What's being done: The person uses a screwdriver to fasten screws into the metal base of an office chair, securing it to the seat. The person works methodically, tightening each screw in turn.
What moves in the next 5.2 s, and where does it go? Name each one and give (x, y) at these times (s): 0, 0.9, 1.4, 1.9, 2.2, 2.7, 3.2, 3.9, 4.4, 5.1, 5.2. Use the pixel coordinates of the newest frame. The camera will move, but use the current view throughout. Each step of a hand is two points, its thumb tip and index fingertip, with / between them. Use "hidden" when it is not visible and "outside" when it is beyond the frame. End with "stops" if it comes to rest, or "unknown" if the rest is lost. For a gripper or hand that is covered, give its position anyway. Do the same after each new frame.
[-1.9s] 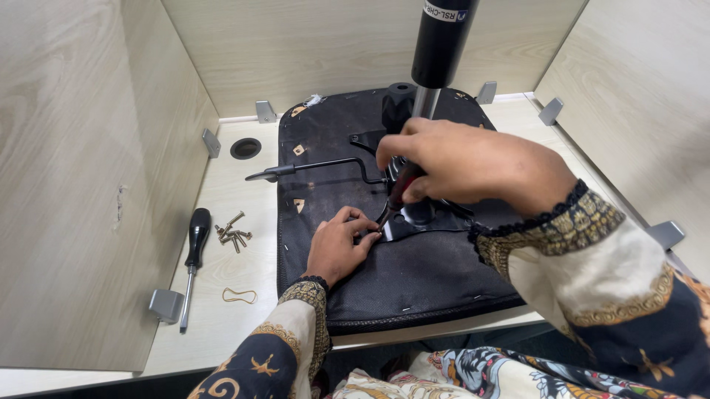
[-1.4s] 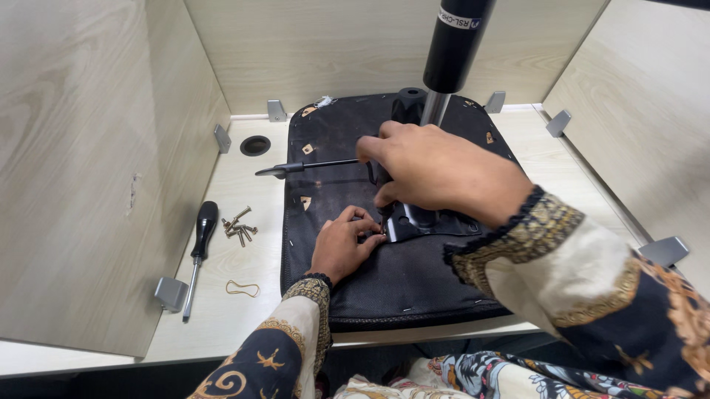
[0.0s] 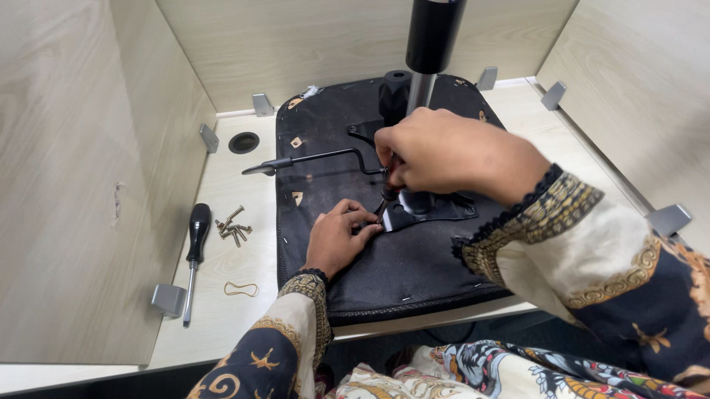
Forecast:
red and black screwdriver: (390, 186) (402, 175) (388, 179) (399, 176) (394, 178) (405, 177) (393, 177) (387, 184) (384, 181) (384, 196) (401, 180)
right hand: (390, 179)/(394, 165) (390, 162)/(429, 134) (368, 168)/(415, 153) (387, 146)/(427, 146) (391, 179)/(388, 160) (403, 188)/(396, 164) (392, 195)/(373, 173) (376, 171)/(396, 161) (384, 185)/(376, 164) (364, 171)/(390, 158) (387, 136)/(421, 152)

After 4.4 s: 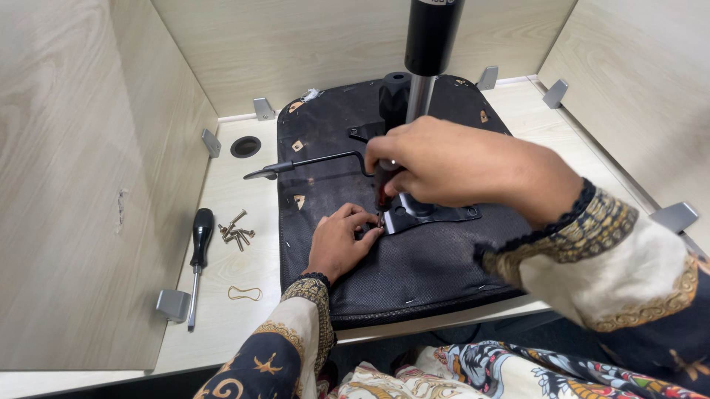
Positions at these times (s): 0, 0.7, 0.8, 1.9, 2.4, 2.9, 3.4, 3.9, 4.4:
red and black screwdriver: (383, 186) (384, 202) (400, 184) (384, 185) (386, 185) (396, 183) (389, 179) (386, 184) (393, 190)
right hand: (383, 191)/(375, 170) (363, 177)/(389, 163) (385, 141)/(420, 156) (369, 174)/(401, 148) (400, 184)/(385, 167) (379, 173)/(405, 145) (362, 155)/(413, 157) (366, 167)/(399, 150) (397, 179)/(404, 168)

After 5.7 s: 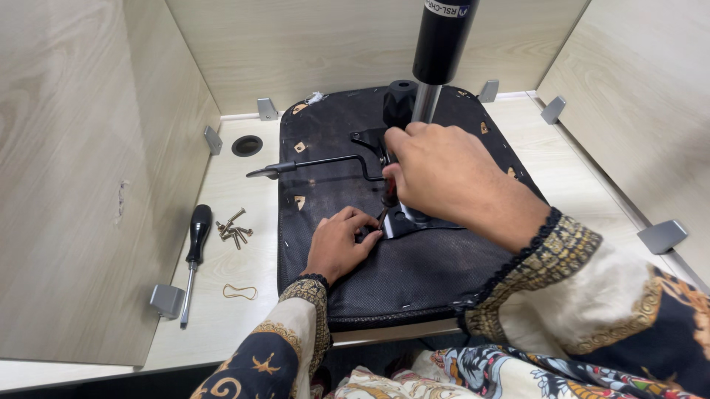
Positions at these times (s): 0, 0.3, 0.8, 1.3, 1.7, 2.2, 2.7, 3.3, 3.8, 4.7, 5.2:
red and black screwdriver: (390, 191) (393, 186) (410, 177) (401, 183) (397, 194) (400, 190) (395, 182) (412, 179) (410, 183) (397, 184) (397, 179)
right hand: (385, 168)/(405, 154) (379, 172)/(416, 159) (402, 148)/(449, 161) (400, 169)/(424, 150) (373, 186)/(395, 134) (400, 178)/(420, 168) (413, 175)/(395, 162) (402, 159)/(460, 169) (402, 149)/(453, 173) (395, 171)/(399, 145) (408, 172)/(392, 156)

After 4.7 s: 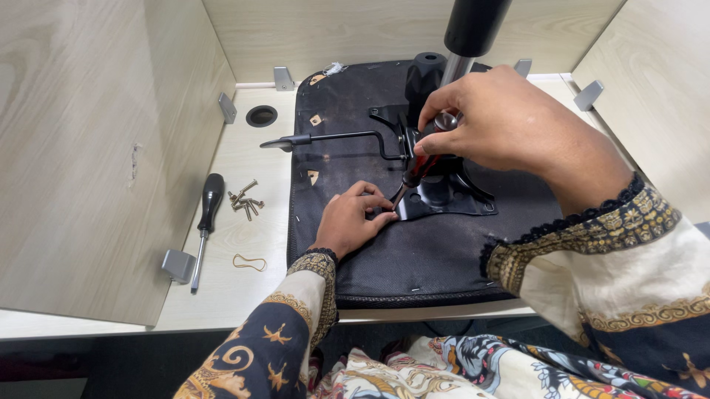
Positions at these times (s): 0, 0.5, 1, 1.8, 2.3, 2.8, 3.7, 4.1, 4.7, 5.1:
red and black screwdriver: (420, 162) (421, 157) (419, 159) (418, 157) (419, 155) (420, 146) (422, 153) (425, 159) (430, 151) (417, 158)
right hand: (421, 147)/(426, 121) (434, 150)/(418, 132) (405, 125)/(458, 144) (408, 139)/(432, 126) (426, 137)/(433, 117) (431, 135)/(427, 97) (437, 140)/(421, 115) (420, 131)/(443, 128) (422, 115)/(472, 142) (428, 153)/(416, 131)

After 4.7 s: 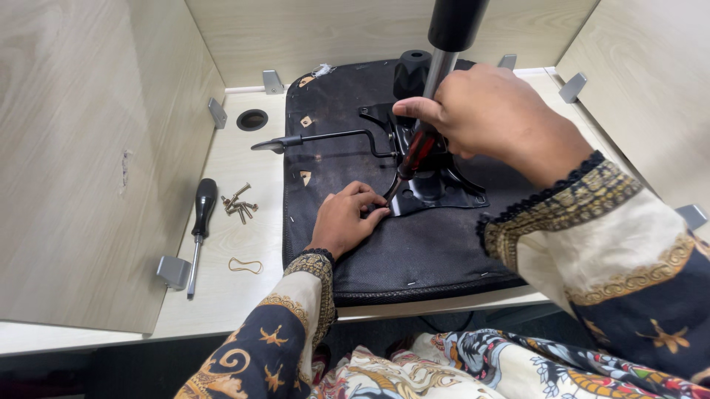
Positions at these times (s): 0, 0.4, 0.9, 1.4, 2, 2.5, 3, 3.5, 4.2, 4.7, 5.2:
red and black screwdriver: (418, 149) (405, 155) (418, 154) (411, 155) (418, 155) (410, 158) (404, 157) (404, 156) (415, 151) (416, 160) (412, 158)
right hand: (409, 113)/(460, 138) (416, 149)/(403, 129) (418, 153)/(400, 128) (398, 120)/(441, 136) (425, 152)/(422, 128) (393, 112)/(429, 132) (419, 160)/(402, 131) (408, 142)/(413, 121) (433, 133)/(432, 115) (410, 128)/(466, 135) (424, 164)/(408, 138)

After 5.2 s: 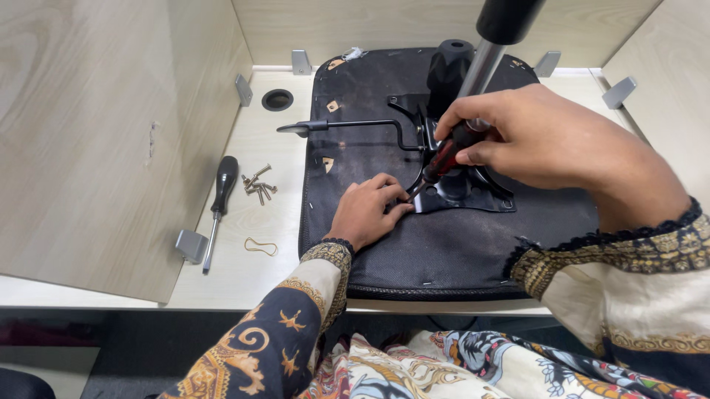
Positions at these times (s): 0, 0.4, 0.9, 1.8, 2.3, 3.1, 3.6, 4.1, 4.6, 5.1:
red and black screwdriver: (448, 154) (440, 153) (441, 145) (452, 156) (446, 157) (442, 155) (441, 157) (449, 148) (435, 144) (436, 163)
left hand: (411, 208)/(405, 202) (415, 212)/(405, 203) (411, 204)/(405, 195) (411, 207)/(403, 200) (410, 207)/(404, 200) (410, 208)/(403, 200) (407, 209)/(402, 202) (403, 209)/(406, 198) (392, 209)/(405, 197) (392, 208)/(404, 199)
right hand: (461, 161)/(445, 131) (439, 157)/(443, 126) (434, 116)/(467, 124) (441, 133)/(498, 136) (450, 158)/(461, 124) (436, 120)/(476, 130) (441, 145)/(458, 126) (475, 145)/(459, 121) (430, 130)/(473, 111) (425, 135)/(476, 127)

